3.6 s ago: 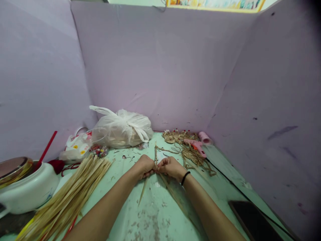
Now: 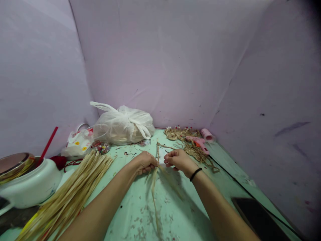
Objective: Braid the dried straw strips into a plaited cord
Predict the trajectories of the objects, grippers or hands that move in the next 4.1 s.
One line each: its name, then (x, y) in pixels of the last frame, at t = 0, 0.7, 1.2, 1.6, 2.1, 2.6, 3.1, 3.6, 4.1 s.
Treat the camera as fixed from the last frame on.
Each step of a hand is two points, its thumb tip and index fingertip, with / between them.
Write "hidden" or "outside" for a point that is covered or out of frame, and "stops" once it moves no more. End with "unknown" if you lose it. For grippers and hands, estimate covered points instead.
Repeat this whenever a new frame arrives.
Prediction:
wide dried straw strip: hidden hidden hidden (83, 172) (138, 182) (137, 184) (138, 183) (135, 200) (136, 198)
left hand: (157, 165)/(154, 165) (155, 167)/(154, 170) (104, 158)/(106, 158) (120, 154)/(121, 154) (159, 165)/(156, 166) (156, 167)/(155, 169) (154, 168)/(153, 167) (156, 166)/(157, 167) (158, 167)/(158, 167)
right hand: (165, 162)/(164, 161) (159, 167)/(161, 169) (158, 168)/(161, 170) (158, 168)/(160, 170) (159, 167)/(160, 168) (160, 167)/(160, 168) (159, 168)/(159, 167) (160, 166)/(159, 166) (160, 165)/(161, 165)

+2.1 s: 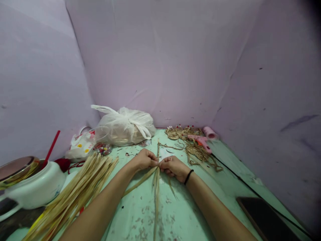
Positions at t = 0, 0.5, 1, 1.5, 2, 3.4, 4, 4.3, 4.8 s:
wide dried straw strip: (139, 183) (138, 185) (139, 184) (136, 200) (138, 198) (160, 210) stops

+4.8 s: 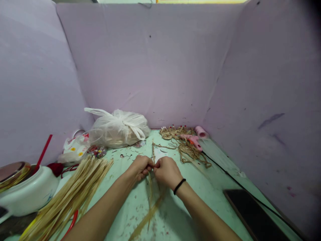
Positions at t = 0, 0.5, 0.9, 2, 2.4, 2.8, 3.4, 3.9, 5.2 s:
braided straw cord: (153, 162) (153, 163) (153, 163) (153, 155) (153, 163) (153, 164) (153, 165) (152, 163) (152, 157)
wide dried straw strip: (154, 208) (157, 206) (157, 206) (166, 208) (166, 207) (169, 208) (185, 207) (178, 209) (147, 212)
right hand: (156, 169)/(156, 173) (158, 163)/(159, 167) (158, 173)/(154, 170) (155, 169)/(156, 169) (154, 168)/(155, 170) (158, 170)/(159, 174) (160, 169)/(160, 173) (152, 177)/(152, 182) (155, 171)/(155, 170)

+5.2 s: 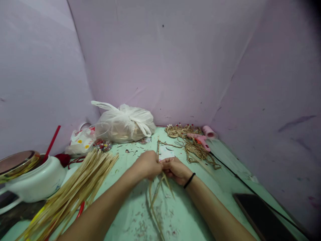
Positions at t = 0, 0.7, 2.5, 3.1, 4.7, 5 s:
braided straw cord: (159, 154) (159, 161) (158, 154) (158, 163) hidden hidden
wide dried straw strip: (152, 210) (148, 206) (152, 205) (179, 206) hidden hidden
right hand: (161, 169)/(162, 167) (164, 168)/(162, 169) (161, 169)/(161, 168) (162, 171)/(160, 169) (106, 147)/(109, 151) (98, 152)/(100, 153)

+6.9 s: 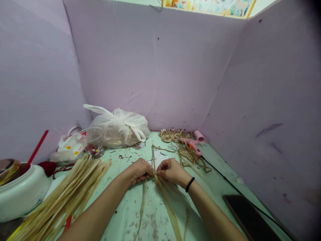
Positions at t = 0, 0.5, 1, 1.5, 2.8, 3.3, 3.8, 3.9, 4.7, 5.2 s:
braided straw cord: (154, 167) (154, 168) (154, 169) (154, 168) (154, 168) (153, 161) (155, 159) (157, 168) stops
wide dried straw strip: (171, 211) (170, 212) (171, 213) (173, 212) (176, 212) (172, 217) (182, 221) (182, 220) (187, 218) (190, 224)
thin dried straw strip: (187, 214) (169, 201) (172, 205) (155, 209) (132, 214) (137, 218) (142, 222) (140, 211) (139, 216) (138, 217)
right hand: (160, 174)/(158, 174) (159, 175)/(158, 173) (160, 177)/(159, 179) (158, 177)/(157, 178) (157, 175)/(157, 175) (161, 178)/(159, 174) (160, 179)/(160, 179) (159, 178)/(160, 179) (162, 176)/(161, 179) (159, 183)/(158, 188)

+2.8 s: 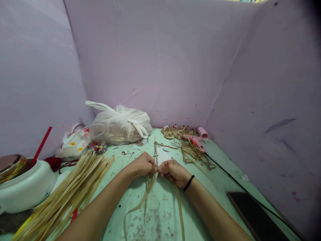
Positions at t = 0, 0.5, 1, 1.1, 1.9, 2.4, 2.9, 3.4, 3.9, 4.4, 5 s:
braided straw cord: (157, 164) (156, 158) (158, 155) (160, 165) (160, 167) (159, 167) (160, 167) (160, 166) (158, 166) (158, 163) (160, 167)
wide dried straw strip: (180, 208) (176, 212) (185, 216) (185, 216) (190, 214) (194, 220) (171, 196) (173, 209) (172, 213) (173, 215) (138, 202)
thin dried straw strip: (136, 208) (141, 212) (146, 217) (143, 206) (143, 210) (142, 211) (142, 211) (143, 212) (147, 214) (149, 226) (185, 216)
right hand: (160, 171)/(161, 171) (165, 174)/(162, 170) (163, 175)/(163, 175) (163, 174)/(164, 175) (166, 173)/(164, 175) (163, 179)/(161, 184) (169, 168)/(168, 168) (163, 173)/(164, 175) stops

